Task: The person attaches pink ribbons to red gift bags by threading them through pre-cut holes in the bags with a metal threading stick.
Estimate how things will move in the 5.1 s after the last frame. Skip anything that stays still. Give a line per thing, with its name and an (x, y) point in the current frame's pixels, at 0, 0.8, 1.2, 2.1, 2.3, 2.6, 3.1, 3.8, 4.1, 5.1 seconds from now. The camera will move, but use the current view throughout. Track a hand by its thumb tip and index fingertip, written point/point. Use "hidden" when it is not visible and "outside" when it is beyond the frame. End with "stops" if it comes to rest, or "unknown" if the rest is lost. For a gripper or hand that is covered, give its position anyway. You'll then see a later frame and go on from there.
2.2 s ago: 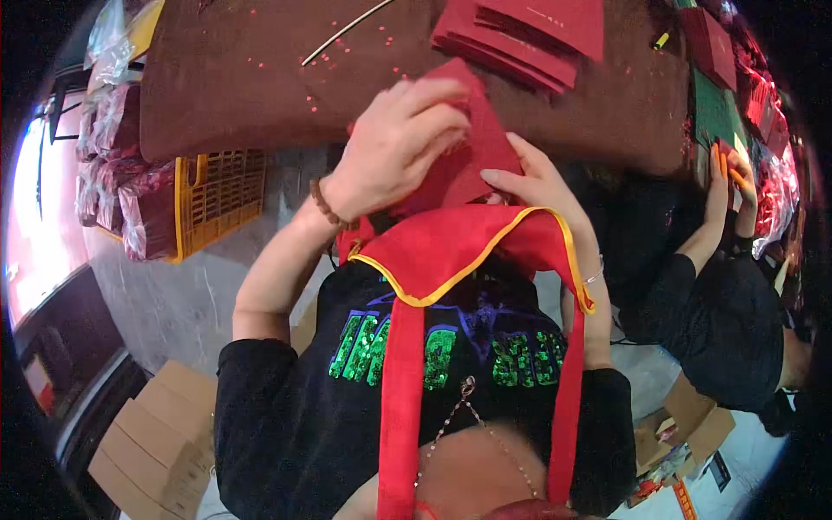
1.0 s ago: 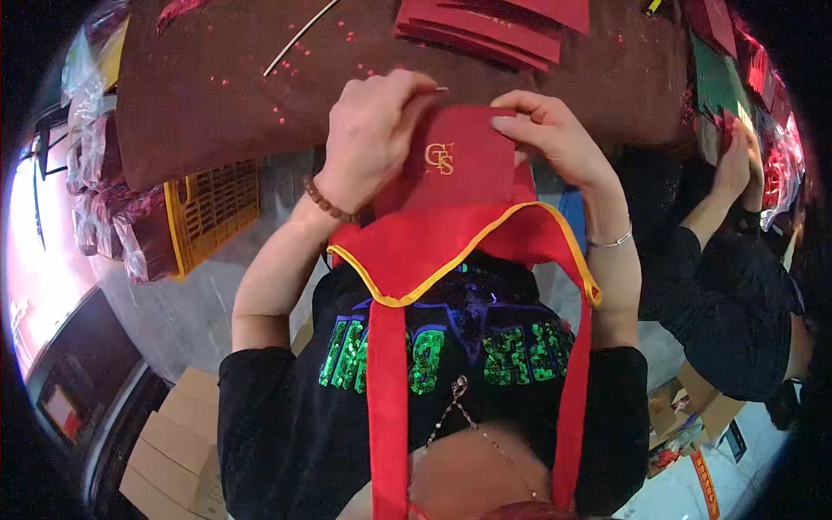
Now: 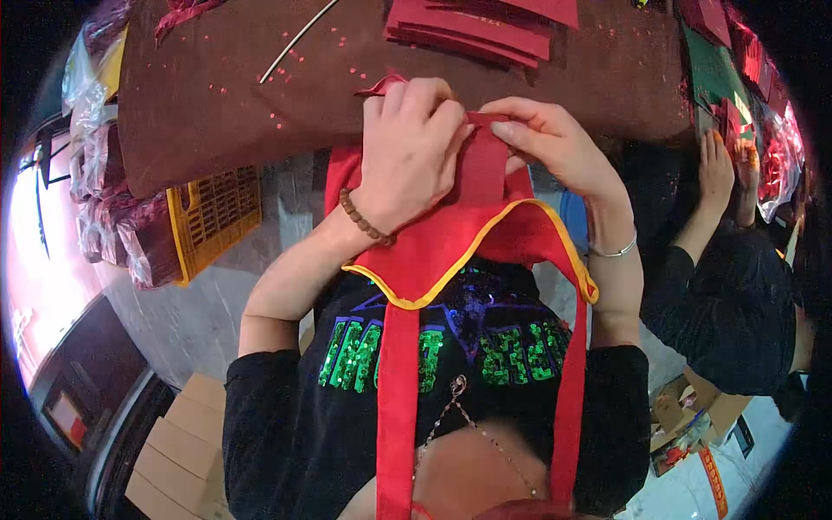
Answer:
red gift bag with gold logo: (465, 162) (451, 167) (467, 169) (462, 166) (459, 166) (475, 170) (473, 170) (458, 167) (461, 166) (436, 172)
pink satin ribbon: (385, 86) (388, 86) (388, 84) (400, 80) (399, 80) (398, 80) (397, 78) (413, 84) (426, 78) (395, 137)
left hand: (466, 129)/(457, 122) (459, 123)/(459, 131) (467, 136)/(458, 130) (462, 143)/(464, 129) (460, 143)/(462, 132) (470, 143)/(467, 138) (475, 134)/(469, 126) (482, 151)/(479, 139) (489, 147)/(486, 137) (373, 111)/(374, 103)
right hand: (495, 129)/(474, 120) (499, 146)/(486, 128) (501, 154)/(490, 138) (505, 146)/(489, 133) (503, 144)/(487, 131) (501, 146)/(486, 133) (502, 147)/(486, 133) (508, 155)/(511, 155) (511, 161)/(508, 155) (509, 155)/(493, 142)

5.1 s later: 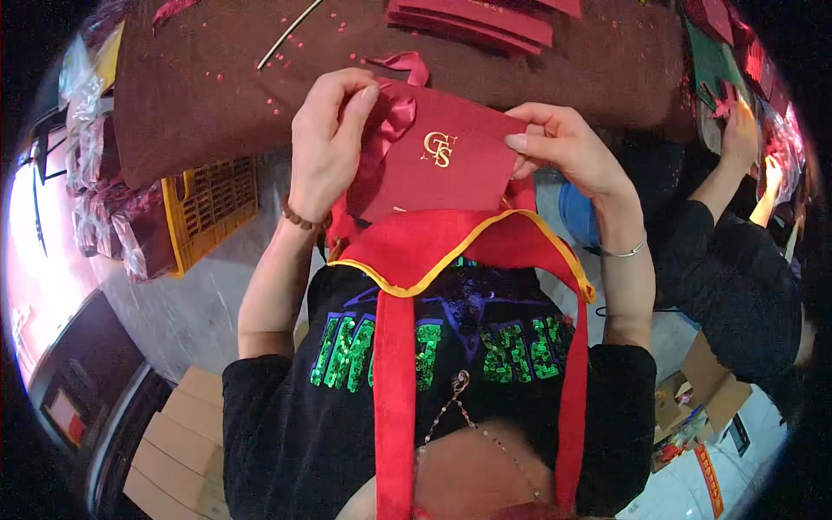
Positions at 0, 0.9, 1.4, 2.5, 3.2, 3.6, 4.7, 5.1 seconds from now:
red gift bag with gold logo: (435, 156) (438, 163) (450, 145) (436, 130) (467, 147) (475, 149) (460, 149) (459, 141)
pink satin ribbon: (394, 120) (392, 131) (392, 126) (393, 92) (412, 67) (413, 62) (429, 71) (434, 61)
left hand: (371, 94)/(372, 86) (385, 99)/(385, 85) (365, 169)/(363, 158) (365, 96)/(364, 81) (465, 118)/(461, 107) (472, 116)/(466, 107) (480, 142)/(477, 132) (476, 134)/(469, 126)
right hand: (510, 139)/(493, 127) (506, 132)/(495, 127) (530, 167)/(526, 150) (496, 138)/(483, 121) (490, 130)/(475, 118) (496, 133)/(480, 123) (506, 153)/(506, 141) (503, 147)/(503, 133)

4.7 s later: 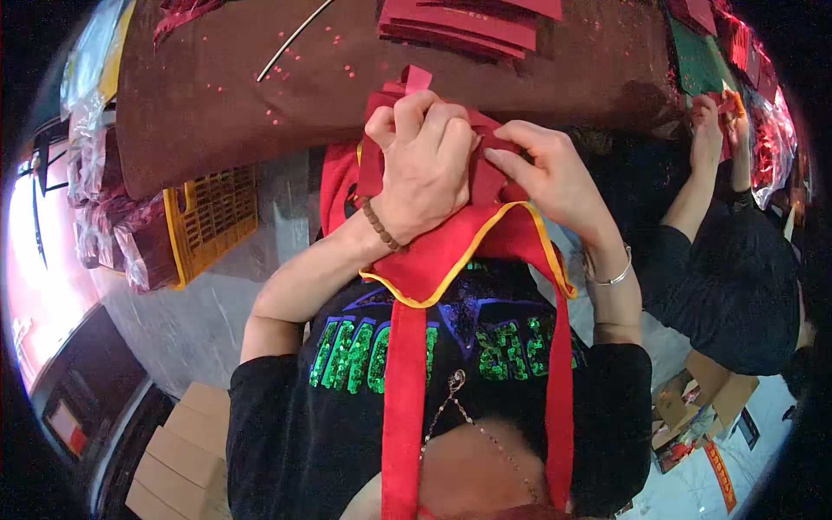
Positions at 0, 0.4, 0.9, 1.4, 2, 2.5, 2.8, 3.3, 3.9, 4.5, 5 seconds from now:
red gift bag with gold logo: (449, 153) (447, 146) (421, 136) (423, 161) (382, 167) (387, 168) (402, 164) (399, 160) (424, 157) (428, 114) (437, 157)
pink satin ribbon: (416, 81) (421, 71) (392, 95) (377, 220) (381, 191) (405, 148) (414, 138) (415, 123) (433, 115) (470, 34) (450, 59)
left hand: (467, 146)/(464, 136) (462, 138)/(455, 131) (442, 156)/(450, 142) (423, 139)/(420, 126) (419, 134)/(405, 139) outside (405, 48)/(394, 53) (414, 22)/(410, 22) (356, 70)/(365, 107) (384, 64)/(392, 54) (411, 124)/(406, 112)
right hand: (492, 155)/(492, 144) (489, 150)/(489, 137) (471, 159)/(471, 145) (457, 154)/(456, 136) (441, 157)/(437, 136) (440, 157)/(444, 133) (453, 148)/(454, 124) (452, 153)/(456, 125) (477, 144)/(490, 103) (592, 52)/(539, 43) (460, 120)/(465, 103)

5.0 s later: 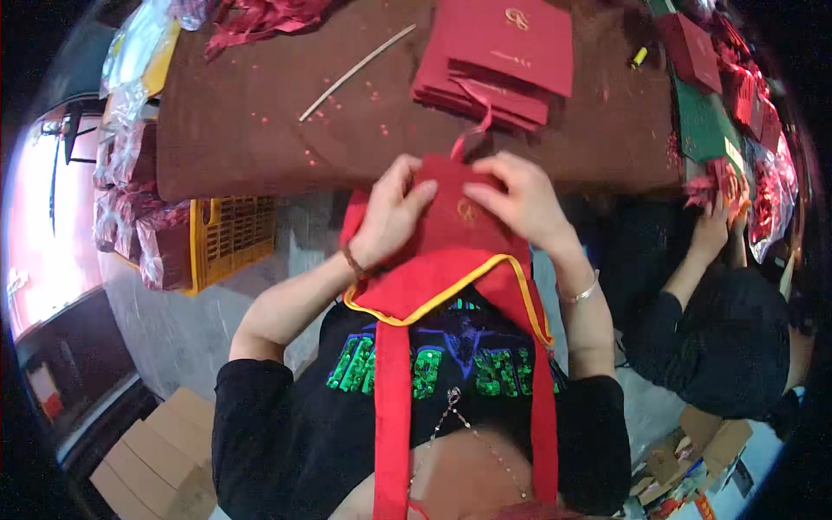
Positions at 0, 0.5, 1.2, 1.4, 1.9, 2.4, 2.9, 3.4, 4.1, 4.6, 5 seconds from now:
red gift bag with gold logo: (452, 214) (452, 210) (453, 200) (447, 196) (452, 197) (446, 204) (452, 205) (450, 203) (452, 209) stops
pink satin ribbon: hidden hidden hidden hidden (338, 37) (346, 67) (299, 94) (328, 118) (334, 123) stops
left hand: (433, 183)/(430, 171) (440, 148)/(436, 160) (314, 60)/(309, 60) (313, 5)/(303, 2) (329, 72)/(328, 62) (339, 68)/(331, 66) (383, 111)/(381, 104) (432, 168)/(427, 160) (439, 170)/(432, 166) (443, 174)/(434, 169) (444, 176)/(437, 171)
right hand: (476, 183)/(482, 168) (471, 182)/(473, 170) (475, 170)/(478, 154) (460, 169)/(464, 153) (464, 172)/(468, 155) (464, 176)/(467, 161) (470, 167)/(469, 161) (470, 170)/(463, 161) (466, 185)/(461, 168) stops

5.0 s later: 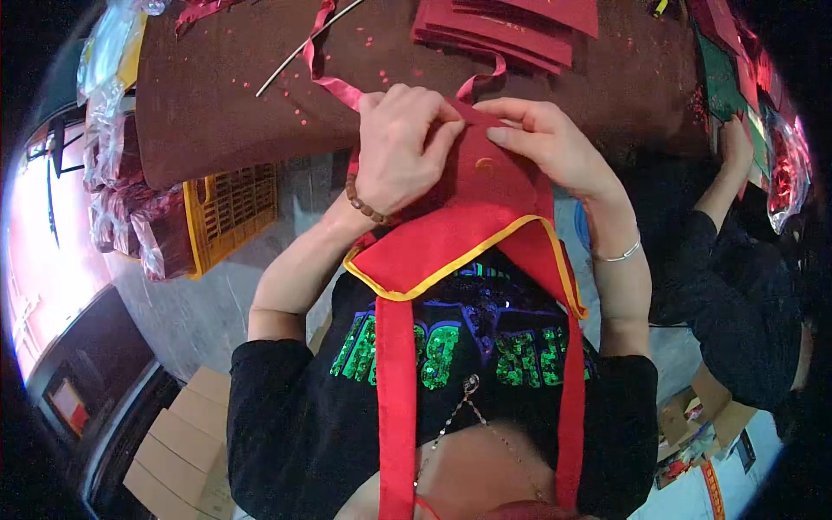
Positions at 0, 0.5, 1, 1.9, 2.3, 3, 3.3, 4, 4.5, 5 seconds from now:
red gift bag with gold logo: (468, 166) (471, 166) (473, 167) (473, 168) (470, 168) (463, 164) (443, 175) (459, 172) (469, 172) (469, 169)
pink satin ribbon: (487, 73) (489, 73) (491, 74) (489, 75) (485, 78) (487, 76) (479, 80) (465, 97) stops
pink satin ribbon: (322, 79) (325, 77) (330, 77) (333, 78) (331, 78) (334, 64) (364, 125) (341, 65) (335, 75) (337, 119)
left hand: (457, 125)/(448, 121) (459, 123)/(445, 118) (458, 122)/(452, 116) (455, 135)/(459, 126) (449, 135)/(456, 127) (456, 103)/(457, 94) (443, 137)/(436, 133) (436, 120)/(433, 109) (426, 131)/(432, 96) (235, 123)/(238, 109)
right hand: (490, 136)/(469, 117) (492, 136)/(473, 114) (494, 139)/(477, 116) (488, 138)/(471, 116) (488, 143)/(473, 120) (479, 141)/(487, 124) (465, 159)/(471, 136) (487, 152)/(498, 126) (529, 163)/(527, 146) (523, 153)/(519, 143)

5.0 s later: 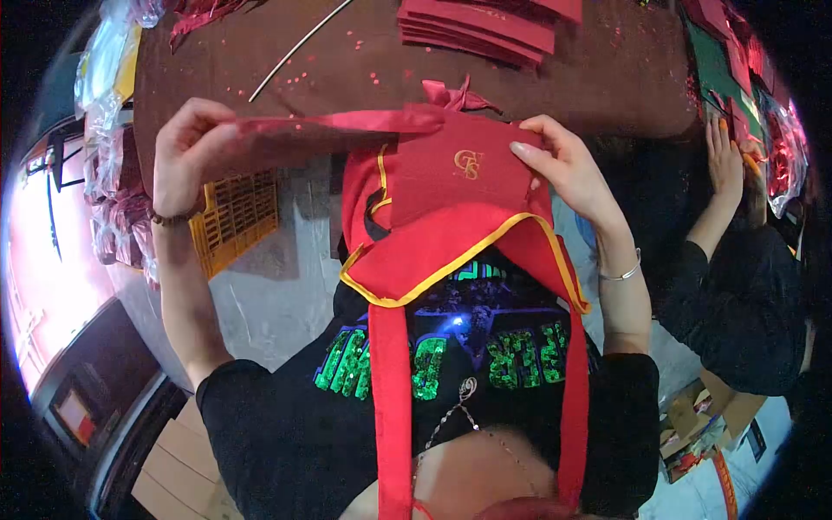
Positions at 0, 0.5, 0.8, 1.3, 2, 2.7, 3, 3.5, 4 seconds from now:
red gift bag with gold logo: (464, 166) (466, 166) (465, 167) (467, 167) (447, 164) (442, 162) (441, 163) (463, 167) (472, 161)
pink satin ribbon: (331, 122) (337, 123) (333, 127) (328, 96) (316, 105) (342, 139) (328, 114) (360, 119) (362, 116)
left hand: (231, 129)/(234, 116) (247, 116)/(249, 101) (246, 159)/(257, 118) (216, 104)/(218, 89) (257, 4)/outside (292, 46)/(309, 5) (241, 57)/(257, 35) (463, 136)/(471, 126) (473, 132)/(472, 125)
right hand: (517, 148)/(513, 138) (522, 144)/(515, 136) (522, 145)/(516, 136) (525, 145)/(518, 137) (509, 139)/(496, 129) (500, 143)/(491, 126) (499, 144)/(494, 131) (500, 143)/(491, 129) (510, 133)/(492, 128)

